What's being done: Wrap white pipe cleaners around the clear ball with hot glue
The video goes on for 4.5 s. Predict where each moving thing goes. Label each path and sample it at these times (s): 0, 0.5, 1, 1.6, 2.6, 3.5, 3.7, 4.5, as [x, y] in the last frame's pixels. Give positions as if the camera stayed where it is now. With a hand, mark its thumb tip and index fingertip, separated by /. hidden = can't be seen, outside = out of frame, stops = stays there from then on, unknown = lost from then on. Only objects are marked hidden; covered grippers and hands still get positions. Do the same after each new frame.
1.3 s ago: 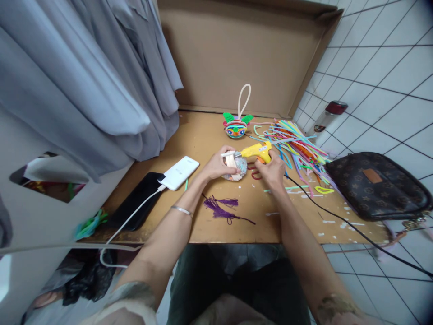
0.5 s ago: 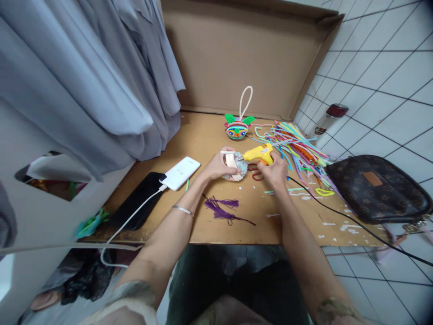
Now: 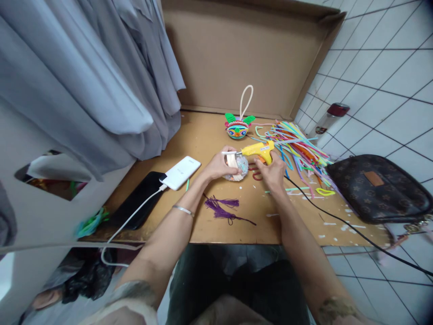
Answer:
yellow hot glue gun: [260, 150] [260, 150] [265, 157] [263, 160] [271, 164] stops
white pipe cleaner: [228, 153] [229, 154] [230, 154] [230, 154] [256, 169] [254, 171] [253, 171] [247, 176]
right hand: [257, 158]/[264, 160] [257, 159]/[263, 160] [261, 162]/[270, 161] [263, 156]/[272, 151] [245, 163]/[239, 163] [243, 165]/[236, 165] [242, 166]/[235, 166] [239, 169]/[234, 167]

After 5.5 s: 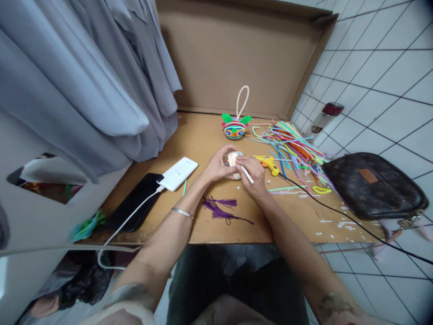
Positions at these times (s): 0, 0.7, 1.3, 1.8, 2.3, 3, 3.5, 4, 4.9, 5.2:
yellow hot glue gun: [268, 163] [268, 163] [268, 163] [268, 163] [268, 163] [264, 159] [265, 154] [267, 148] [263, 150] [264, 151]
white pipe cleaner: [247, 174] [247, 174] [247, 176] [231, 158] [230, 158] [229, 158] [230, 158] [228, 157] [225, 151] [228, 152]
right hand: [238, 167]/[233, 165] [238, 166]/[233, 165] [240, 168]/[236, 163] [255, 164]/[250, 164] [256, 174]/[247, 172] [271, 167]/[273, 164] unknown

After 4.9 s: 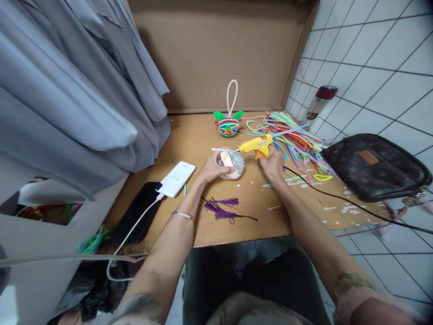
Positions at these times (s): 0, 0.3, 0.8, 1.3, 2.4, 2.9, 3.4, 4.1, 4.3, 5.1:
right hand: [257, 151]/[261, 149] [257, 153]/[260, 152] [258, 153]/[261, 151] [259, 156]/[261, 153] stops

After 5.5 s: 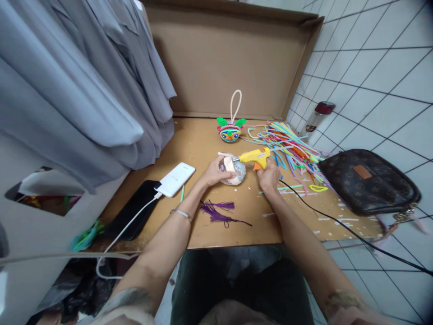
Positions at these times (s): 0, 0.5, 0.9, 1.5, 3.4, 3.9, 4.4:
yellow hot glue gun: [256, 156] [256, 156] [256, 156] [255, 157] [265, 161] [269, 164] [269, 164]
white pipe cleaner: [225, 154] [225, 155] [225, 154] [224, 154] [226, 155] [229, 158] [247, 165]
right hand: [260, 167]/[261, 162] [260, 165]/[260, 161] [260, 167]/[260, 161] [261, 168]/[259, 163] [270, 166]/[274, 164] [227, 159]/[226, 156] [241, 163]/[236, 164]

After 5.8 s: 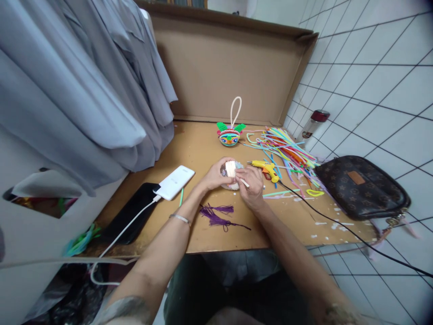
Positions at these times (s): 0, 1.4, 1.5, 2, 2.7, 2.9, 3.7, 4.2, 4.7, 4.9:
yellow hot glue gun: [267, 168] [267, 168] [267, 168] [267, 168] [267, 168] [267, 168] [267, 168] [267, 168] [268, 166] [277, 157]
white pipe cleaner: [242, 181] [241, 184] [241, 184] [243, 182] [243, 181] [243, 182] [225, 160] [218, 155] [221, 158] [223, 160]
left hand: [235, 181]/[234, 163] [233, 181]/[235, 164] [233, 180]/[236, 164] [236, 179]/[237, 161] [237, 178]/[238, 166] [238, 183]/[239, 167] [236, 179]/[230, 161] [231, 171]/[223, 157] [234, 174]/[225, 159] [235, 177]/[228, 160]
right hand: [238, 178]/[233, 178] [235, 180]/[232, 178] [236, 179]/[233, 178] [237, 178]/[234, 176] [237, 178]/[233, 175] [237, 178]/[234, 176] [242, 176]/[244, 164] [271, 162]/[272, 160] [263, 168]/[273, 168] [268, 163]/[277, 160]

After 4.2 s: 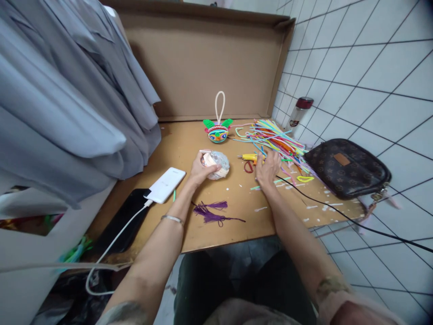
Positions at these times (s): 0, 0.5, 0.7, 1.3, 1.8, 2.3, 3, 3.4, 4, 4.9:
yellow hot glue gun: [252, 157] [255, 157] [260, 147] [242, 153] [256, 151] [247, 156] [266, 152] [238, 153] [242, 155] [241, 155]
white pipe cleaner: [206, 153] [210, 154] [212, 157] [216, 159] [215, 158] [215, 158] [214, 157] [213, 157] [215, 159] [216, 159]
red-handled scissors: [249, 166] [249, 166] [246, 160] [243, 163] [244, 161] [245, 164] [259, 167] [269, 169] stops
left hand: [221, 166]/[212, 153] [224, 169]/[215, 155] [226, 172]/[217, 156] [228, 176]/[221, 158] [227, 175]/[220, 157] [227, 174]/[219, 157] [226, 173]/[219, 157] [225, 173]/[218, 156] [228, 176]/[221, 157] [228, 176]/[222, 157]
right hand: [260, 153]/[261, 151] [253, 160]/[264, 159] [257, 154]/[266, 150] [242, 161]/[248, 158] [253, 160]/[261, 154] [246, 161]/[256, 156] [263, 158]/[270, 153] [243, 160]/[247, 155] [244, 162]/[249, 158] [243, 163]/[248, 161]

